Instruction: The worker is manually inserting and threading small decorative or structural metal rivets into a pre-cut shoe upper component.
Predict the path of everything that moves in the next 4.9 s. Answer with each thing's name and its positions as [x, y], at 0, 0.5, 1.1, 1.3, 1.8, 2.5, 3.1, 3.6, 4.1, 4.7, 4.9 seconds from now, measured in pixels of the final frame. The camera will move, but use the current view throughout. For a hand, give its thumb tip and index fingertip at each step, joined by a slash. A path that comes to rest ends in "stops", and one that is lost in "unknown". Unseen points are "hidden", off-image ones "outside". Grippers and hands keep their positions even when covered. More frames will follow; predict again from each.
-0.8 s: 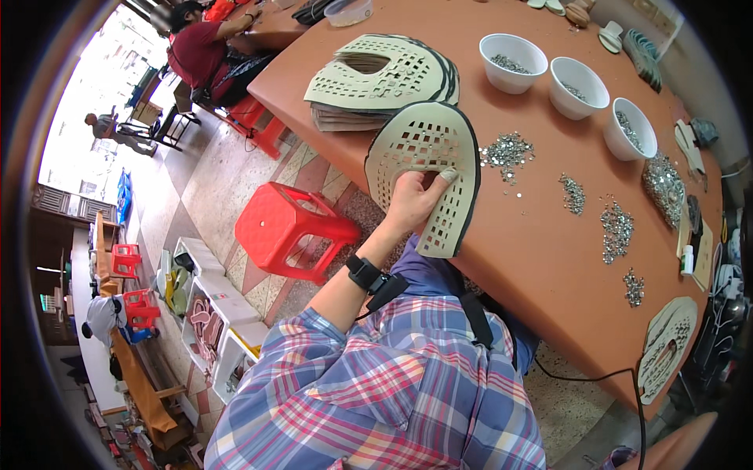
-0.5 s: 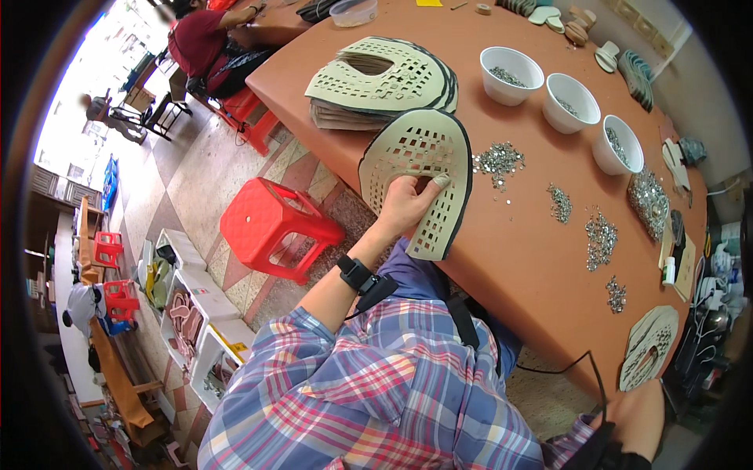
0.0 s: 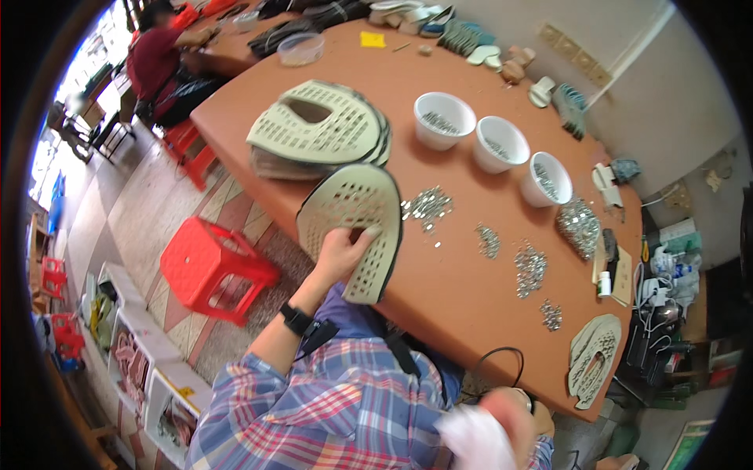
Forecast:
cream perforated shoe upper: [355, 211] [357, 218] [349, 218] [359, 214] [352, 211] [361, 215] [353, 216] [338, 211] [358, 239] [381, 243] [378, 241]
white tissue: [473, 438] [511, 437] [565, 430] [582, 426] hidden hidden [623, 302] [590, 296] stops
left hand: [372, 232]/[372, 226] [366, 235]/[368, 232] [362, 236]/[363, 234] [371, 236]/[372, 236] [356, 227]/[358, 228] [369, 236]/[369, 230] [356, 233]/[356, 230] [344, 227]/[356, 227] [365, 278]/[376, 249] [402, 279]/[400, 246] [405, 284]/[397, 245]
right hand: [394, 394]/[412, 368] outside outside outside [371, 425]/[334, 400] [581, 341]/[557, 336] [628, 300]/[630, 287] [568, 287]/[567, 278] [450, 227]/[445, 201] [490, 262]/[490, 257] [490, 262]/[493, 259]

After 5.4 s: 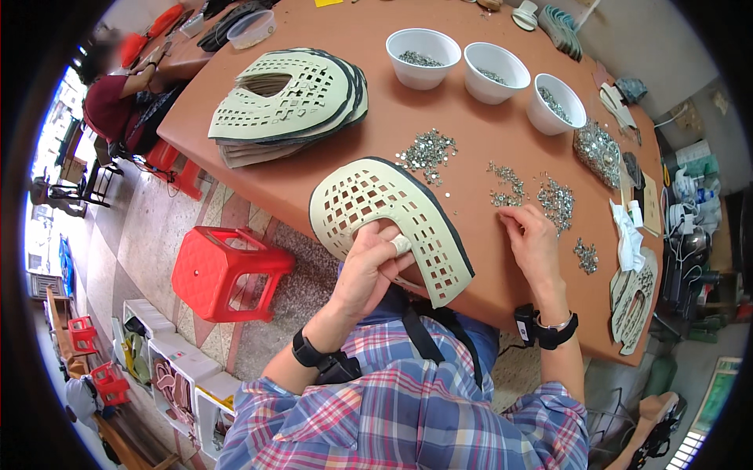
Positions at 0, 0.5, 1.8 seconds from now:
cream perforated shoe upper: [386, 204] [384, 203] [356, 200]
left hand: [405, 240]/[398, 204] [422, 250]/[406, 209] [399, 234]/[384, 205]
right hand: [509, 219]/[506, 210] [470, 259]/[465, 245] [479, 283]/[481, 279]

